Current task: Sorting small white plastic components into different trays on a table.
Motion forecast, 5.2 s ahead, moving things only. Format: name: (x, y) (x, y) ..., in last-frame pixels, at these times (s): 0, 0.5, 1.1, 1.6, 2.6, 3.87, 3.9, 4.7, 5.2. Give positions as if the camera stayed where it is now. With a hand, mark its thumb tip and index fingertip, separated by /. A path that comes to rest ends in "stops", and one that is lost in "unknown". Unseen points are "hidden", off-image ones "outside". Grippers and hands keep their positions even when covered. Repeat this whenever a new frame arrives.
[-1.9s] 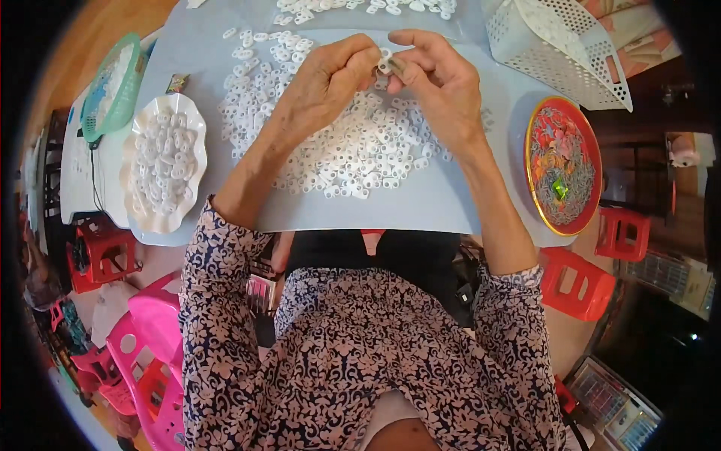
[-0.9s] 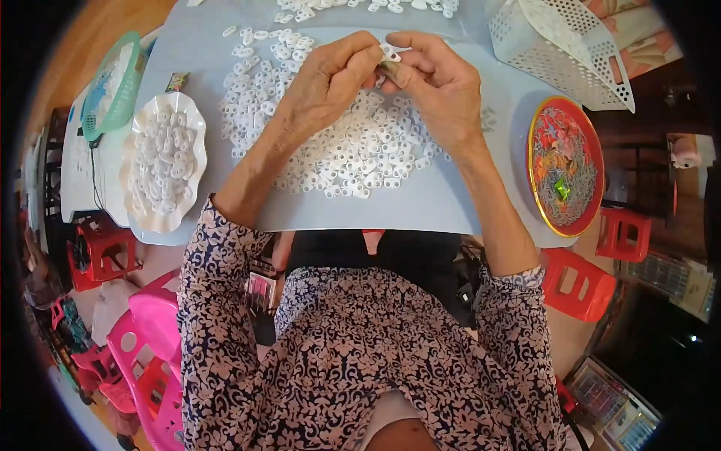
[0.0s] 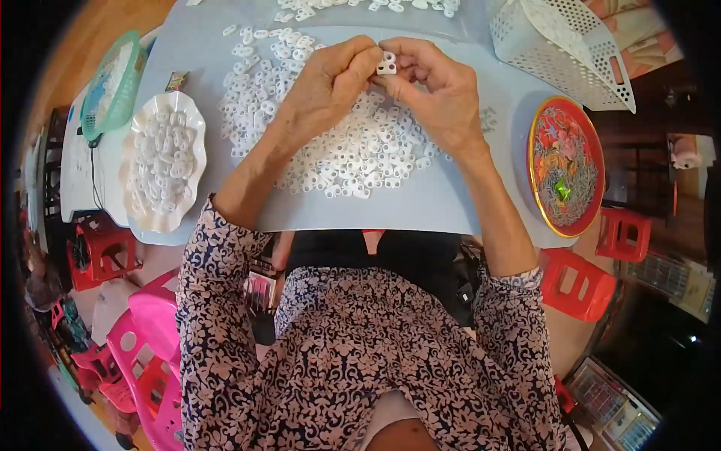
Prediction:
white plastic two-piece component: (386, 63) (390, 70) (395, 66) (401, 69) (545, 18) hidden hidden hidden hidden
left hand: (377, 51)/(373, 69) (379, 59)/(371, 78) (385, 57)/(382, 73) (390, 57)/(386, 81) (368, 49)/(370, 70) (381, 79)/(380, 73) (380, 79)/(382, 73) (379, 80)/(375, 76) (381, 93)/(381, 86)
right hand: (383, 82)/(384, 50) (386, 85)/(390, 59) (386, 82)/(395, 60) (392, 80)/(404, 68) (542, 16)/(535, 8) (442, 82)/(449, 78) (438, 80)/(443, 75) (413, 64)/(409, 57) (414, 65)/(409, 60)

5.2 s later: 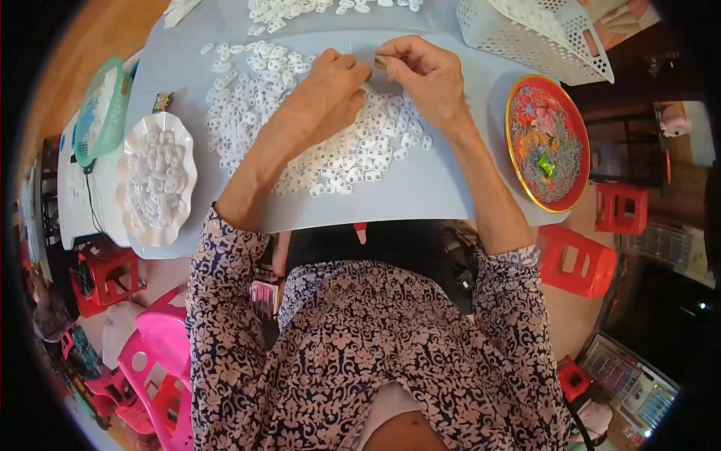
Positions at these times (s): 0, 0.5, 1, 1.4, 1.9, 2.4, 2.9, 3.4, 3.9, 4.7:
left hand: (357, 93)/(357, 86) (358, 89)/(353, 88) (362, 61)/(372, 66) (364, 63)/(369, 68) (368, 68)/(371, 74) (365, 65)/(370, 72) (366, 70)/(370, 77) (368, 71)/(373, 80) (372, 73)/(376, 79) (276, 40)/(277, 43)
right hand: (385, 63)/(380, 59) (384, 63)/(379, 57) (387, 59)/(382, 41) (384, 61)/(381, 42) (382, 62)/(378, 64) (382, 59)/(375, 70) (382, 61)/(374, 51) (386, 58)/(374, 60) (383, 58)/(385, 71) (388, 60)/(384, 59)

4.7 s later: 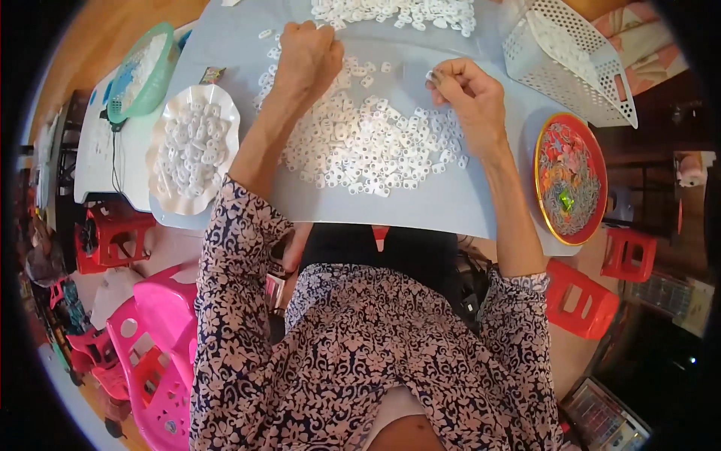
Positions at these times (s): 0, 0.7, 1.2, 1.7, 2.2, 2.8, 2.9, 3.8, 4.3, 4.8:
small white plastic clip piece: (430, 77) (422, 79) (423, 78) (416, 88) (415, 93) (415, 93) (416, 92) (416, 86) (418, 90) hidden
white oval plastic piece with holes: hidden hidden (411, 78) (409, 74) (413, 74) (414, 78) (416, 80) (420, 73) (419, 83) (423, 90)
left hand: (337, 38)/(337, 42) (368, 66)/(358, 67) (404, 81)/(406, 75) (400, 67)/(406, 66) (402, 68)/(411, 66) (405, 70)/(413, 71) (407, 72)/(413, 74) (407, 71)/(402, 87) (405, 75)/(398, 91) (408, 82)/(400, 97)
right hand: (440, 78)/(436, 77) (433, 81)/(429, 80) (430, 78)/(421, 77) (425, 87)/(421, 74) (423, 90)/(421, 70) (424, 91)/(419, 70) (425, 92)/(420, 71) (426, 86)/(425, 68) (410, 99)/(416, 76) (414, 100)/(425, 86)

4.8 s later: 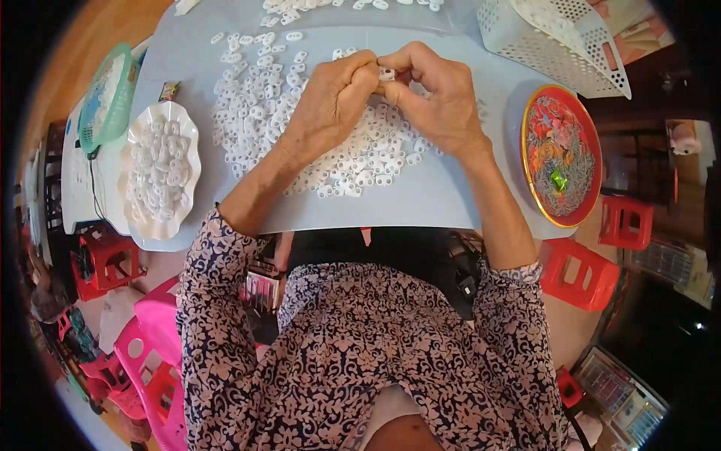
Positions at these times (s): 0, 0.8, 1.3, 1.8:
white oval plastic piece with holes: (386, 74) (419, 41) hidden hidden
left hand: (368, 68)/(362, 85) (360, 61)/(361, 76) (315, 27)/(329, 39) (341, 42)/(348, 52)
right hand: (377, 88)/(388, 70) (422, 49)/(414, 46) (509, 12)/outside (385, 80)/(380, 70)

